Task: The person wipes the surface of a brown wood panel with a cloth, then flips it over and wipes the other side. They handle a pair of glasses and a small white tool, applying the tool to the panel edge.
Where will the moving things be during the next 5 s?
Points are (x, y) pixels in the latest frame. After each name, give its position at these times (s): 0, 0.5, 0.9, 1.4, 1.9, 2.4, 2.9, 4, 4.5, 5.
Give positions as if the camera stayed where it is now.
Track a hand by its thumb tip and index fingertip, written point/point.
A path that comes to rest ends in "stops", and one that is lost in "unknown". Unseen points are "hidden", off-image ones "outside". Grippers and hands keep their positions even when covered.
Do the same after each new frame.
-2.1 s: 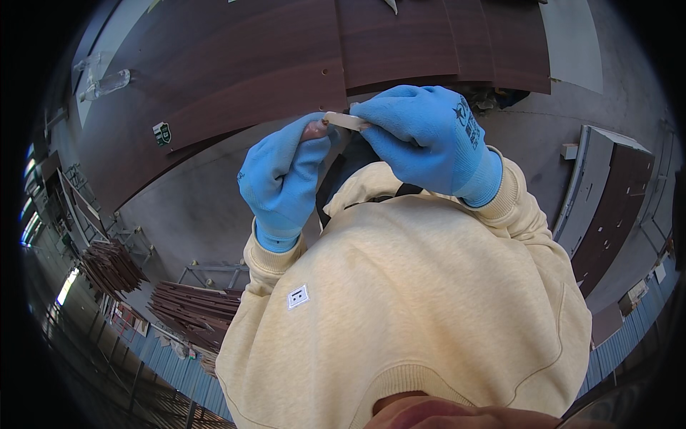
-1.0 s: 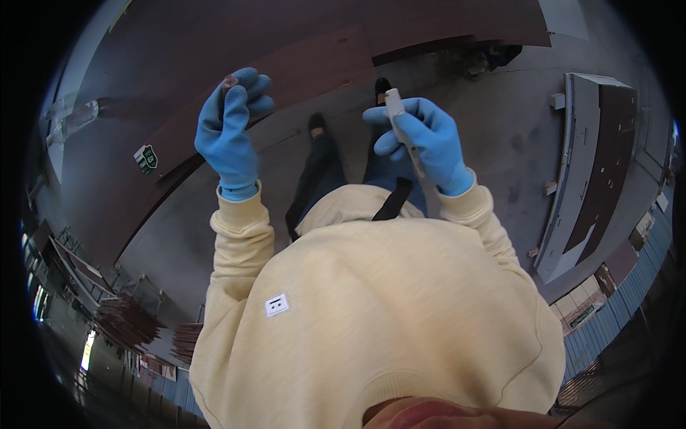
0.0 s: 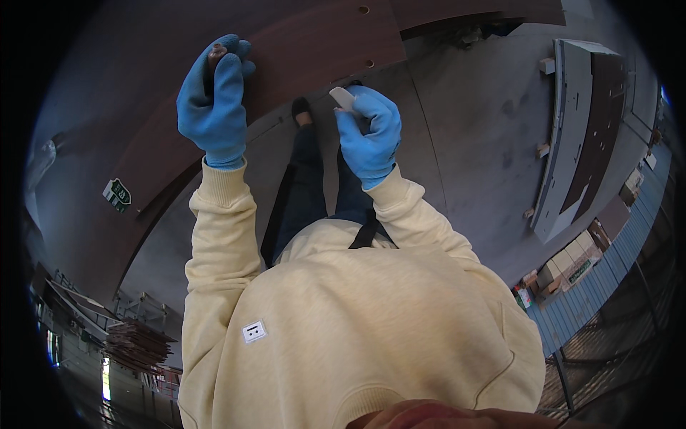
right hand: (337, 113)/(350, 103) (333, 108)/(350, 100) (332, 108)/(348, 101) (338, 121)/(340, 110) (359, 108)/(358, 89) (355, 107)/(357, 82) (356, 112)/(359, 93) (347, 110)/(355, 89) (345, 107)/(350, 88) (352, 122)/(356, 102)

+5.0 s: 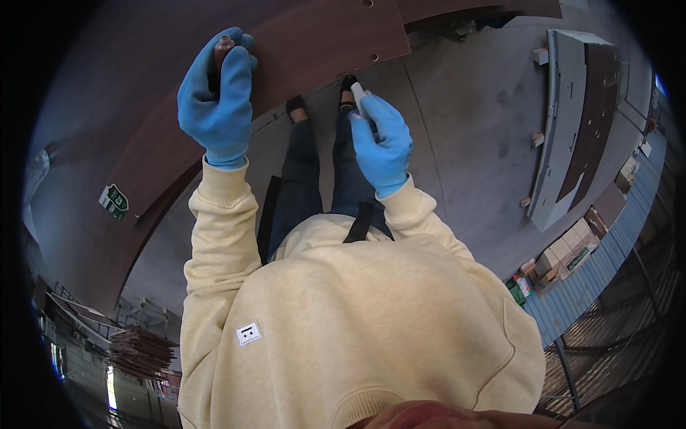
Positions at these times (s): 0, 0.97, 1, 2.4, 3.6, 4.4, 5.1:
brown repair paste tube: (221, 56) (222, 56) (223, 56) (229, 60) (301, 109) (303, 109) (303, 115)
small white plastic scraper: (361, 103) (345, 93) (345, 93) (354, 109) (366, 131) (363, 131) (359, 135)
left hand: (238, 55)/(223, 34) (238, 57)/(224, 36) (240, 57)/(225, 36) (248, 56)/(243, 36) (306, 128)/(314, 98) (295, 127)/(314, 97) (266, 145)/(312, 98)
right hand: (359, 116)/(363, 96) (340, 104)/(342, 84) (341, 103)/(343, 84) (357, 122)/(345, 92) (383, 139)/(349, 114) (379, 141)/(344, 113) (376, 142)/(339, 121)

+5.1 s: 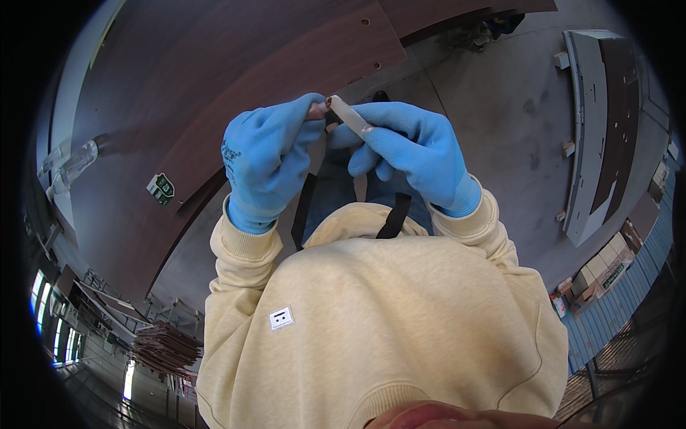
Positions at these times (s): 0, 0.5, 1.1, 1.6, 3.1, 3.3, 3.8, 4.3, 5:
brown repair paste tube: (315, 112) (323, 109) (252, 82) (258, 81) stops
small white plastic scraper: (358, 124) (372, 140) (365, 100) (362, 97) (362, 94) (360, 94) (355, 104) (359, 97) (364, 93)
left hand: (290, 135)/(319, 98) (299, 137)/(322, 98) (262, 82)/(258, 69) (270, 79)/(262, 67) stops
right hand: (370, 129)/(343, 116) (378, 128)/(344, 123) (364, 110)/(366, 94) (361, 106)/(364, 93) (362, 109)/(363, 96) (360, 109)/(362, 95) (355, 119)/(358, 104) (357, 110)/(360, 93) (368, 111)/(366, 94)

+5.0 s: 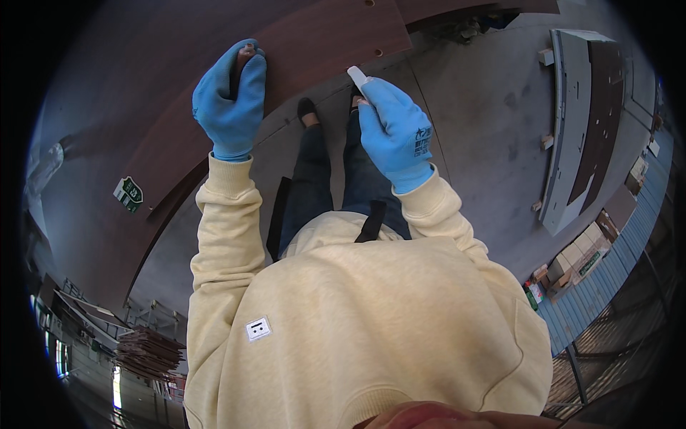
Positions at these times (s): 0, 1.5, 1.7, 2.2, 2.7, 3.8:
small white plastic scraper: (360, 82) (365, 83) (371, 78) (364, 83) (365, 82) (383, 114)
right hand: (363, 103)/(363, 83) (370, 99)/(380, 91) (373, 94)/(382, 82) (365, 99)/(371, 82) (365, 98)/(372, 76) (386, 101)/(369, 81)

